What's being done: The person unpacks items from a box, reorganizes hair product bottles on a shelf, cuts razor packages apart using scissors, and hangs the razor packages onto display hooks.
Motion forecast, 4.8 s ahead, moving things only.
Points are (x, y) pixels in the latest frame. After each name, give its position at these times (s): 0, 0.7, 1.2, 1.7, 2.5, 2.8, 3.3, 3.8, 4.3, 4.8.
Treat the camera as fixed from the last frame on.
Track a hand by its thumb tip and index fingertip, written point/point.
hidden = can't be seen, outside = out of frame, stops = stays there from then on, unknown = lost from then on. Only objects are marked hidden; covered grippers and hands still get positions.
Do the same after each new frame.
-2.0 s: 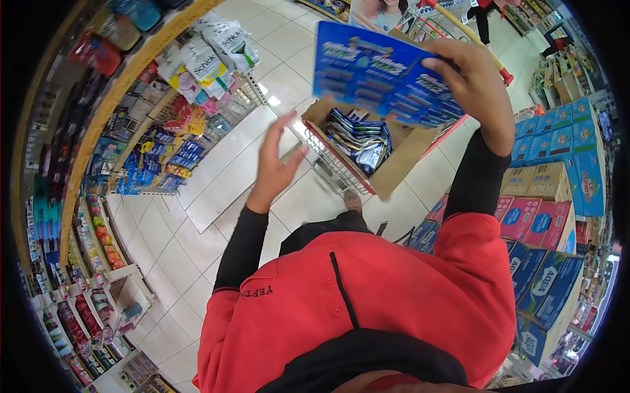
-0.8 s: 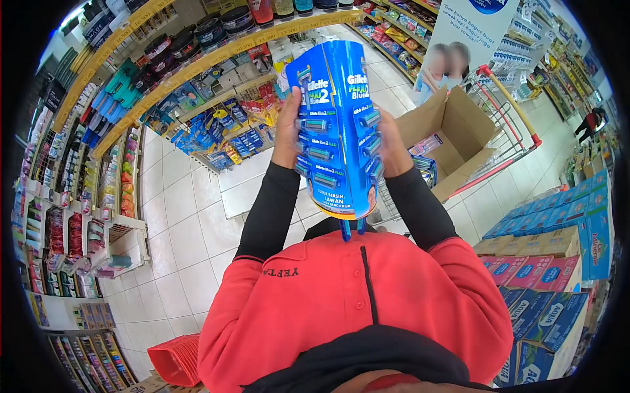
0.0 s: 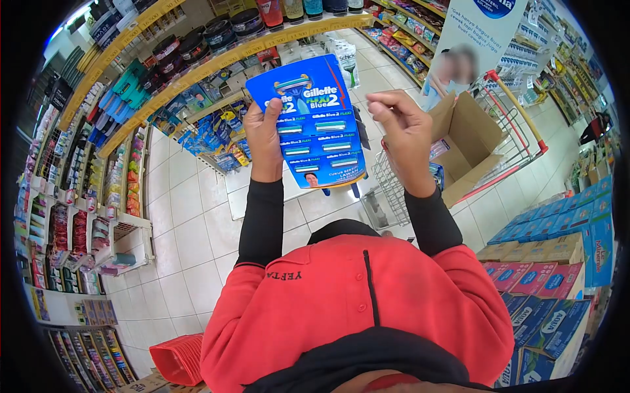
blue Gillette razor card: (310, 123) (314, 165) (308, 166) (297, 169) (302, 108) (267, 137) (270, 165) (276, 188) (270, 200) (270, 191)
blue Gillette razor card: hidden hidden hidden hidden hidden hidden (335, 166) (337, 179) (350, 187) (358, 169)
left hand: (277, 96)/(284, 89) (310, 131)/(307, 125) (270, 145)/(259, 142) (242, 147)/(230, 145) (237, 147)/(241, 122) (235, 130)/(237, 116) (255, 153)/(257, 150) (255, 165)/(253, 168) (245, 170)/(241, 174) (234, 172)/(236, 177)
right hand: (371, 105)/(367, 95) (323, 142)/(327, 131) (346, 156)/(348, 140) (358, 165)/(356, 141) (372, 126)/(373, 127) (337, 161)/(337, 153) (331, 148)/(334, 138) (331, 157)/(333, 153) (361, 162)/(370, 150) (383, 125)/(387, 130)

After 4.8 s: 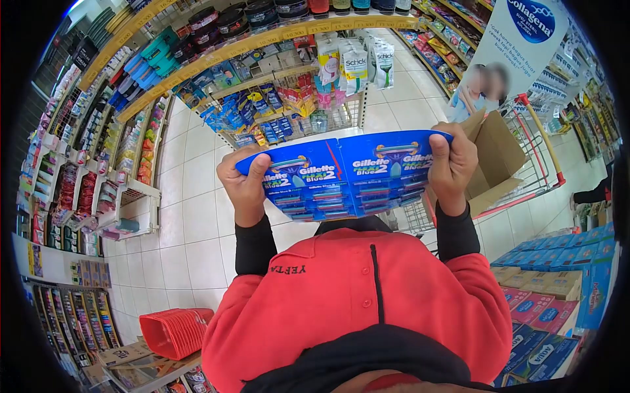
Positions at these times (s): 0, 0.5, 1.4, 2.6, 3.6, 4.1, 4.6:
blue Gillette razor card: (303, 181) (299, 194) (256, 184) (346, 158) (344, 150) (295, 168) (329, 182)
blue Gillette razor card: (391, 172) (397, 183) (452, 196) (461, 162) (418, 199) stops
wire shopping cart with red trim: (496, 169) (496, 169) (496, 169) (496, 169) (484, 178) (468, 188) (453, 210)
left hand: (266, 155)/(266, 160) (263, 171)/(262, 179) (187, 159)/(202, 162) (316, 141)/(310, 157) (296, 123)/(306, 121) (252, 138)/(264, 136) (293, 139)/(306, 138)
right hand: (429, 134)/(430, 139) (445, 148)/(444, 152) (536, 196)/(523, 185) (492, 153)/(492, 156) (467, 210)/(478, 216) (445, 222)/(453, 227) (408, 247)/(422, 253)

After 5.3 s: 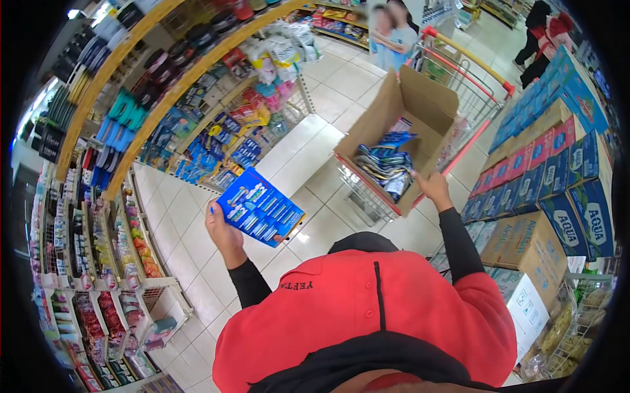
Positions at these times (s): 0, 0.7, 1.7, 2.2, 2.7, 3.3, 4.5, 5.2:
blue Gillette razor card: (259, 207) (241, 193) (302, 145) (326, 47) (446, 136) (525, 245) (214, 299) (209, 315)
open cardboard box: (399, 140) (400, 128) (420, 133) (455, 147) (521, 222) (562, 307) (542, 305) (550, 298)
left hand: (212, 204)/(223, 199) (199, 176)/(209, 175) (348, 143)/(331, 138) (400, 41)/(378, 39) unknown
right hand: (422, 176)/(428, 174) (446, 157)/(445, 156) (469, 171)/(466, 168) (560, 181)/(552, 181) unknown

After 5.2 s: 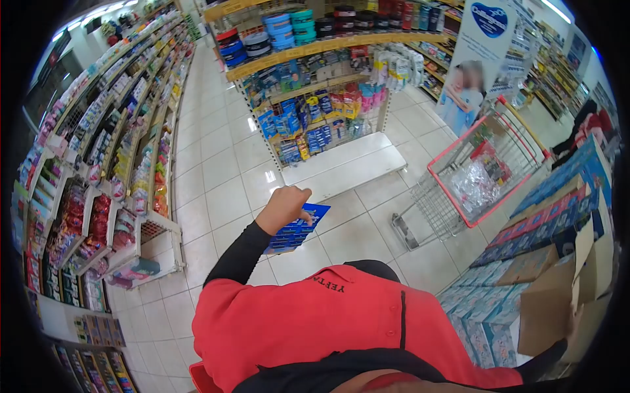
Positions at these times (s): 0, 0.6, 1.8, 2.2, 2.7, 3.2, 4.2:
blue Gillette razor card: (295, 229) (470, 260) (548, 325) (550, 323) (541, 298) (491, 233) (328, 130)
open cardboard box: (561, 300) (564, 300) (575, 307) (577, 305) (573, 297) stops
black-handled scissors: hidden hidden (570, 342) (572, 332) (575, 317) (578, 297) (374, 114)
left hand: (311, 218)/(300, 199) (459, 247)/(466, 244) (548, 312)/(552, 313) (552, 313)/(556, 312) (541, 286)/(539, 282) (484, 193)/(484, 188) (323, 151)/(281, 120)
right hand: (574, 305)/(582, 301) (585, 299)/(585, 304) (564, 343)/(564, 339) (549, 339)/(549, 338) (578, 331)/(579, 329) (560, 326)/(569, 299) (358, 127)/(364, 112)

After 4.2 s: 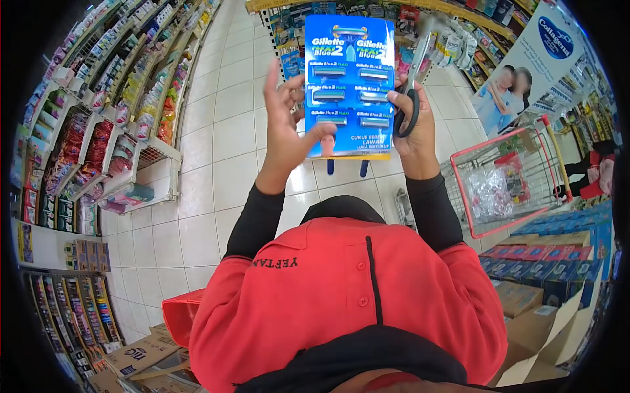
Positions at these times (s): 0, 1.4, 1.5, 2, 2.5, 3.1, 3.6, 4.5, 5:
blue Gillette razor card: (349, 86) (224, 17) (199, 22) (140, 54) (126, 64) (139, 55) (141, 56) (145, 56) (155, 51)
black-handled scissors: (413, 84) (292, 0) outside (212, 87) (193, 87) (200, 88) (202, 87) (206, 86) (211, 92)
left hand: (333, 114)/(288, 62) (187, 41)/(203, 39) (164, 48)/(180, 44) (115, 87)/(128, 80) (109, 95)/(120, 88) (114, 87)/(116, 78) (123, 88)/(124, 81) (125, 88)/(123, 87) (141, 78)/(136, 74)
right hand: (389, 94)/(401, 77) (287, 39)/(293, 13) (285, 39)/(287, 16) (238, 115)/(223, 103) (213, 95)/(212, 112) (219, 113)/(211, 103) (221, 113)/(216, 106) (221, 116)/(214, 104) (214, 122)/(216, 96)

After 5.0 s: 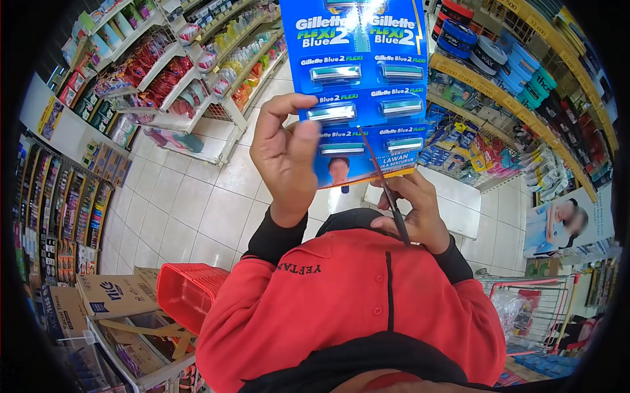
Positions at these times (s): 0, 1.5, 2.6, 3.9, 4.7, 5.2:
blue Gillette razor card: (359, 88) (310, 79) hidden (319, 86) (326, 88) (331, 89)
black-handled scissors: (388, 192) (380, 176) (386, 183) (389, 188) (398, 197) (398, 196)
left hand: (312, 119)/(303, 100) (296, 116)/(279, 108) unknown
right hand: (371, 228)/(380, 184) (375, 215)/(374, 194) (377, 230)/(379, 201) (390, 248)/(379, 206) (411, 258)/(386, 215) (396, 257)/(389, 211)

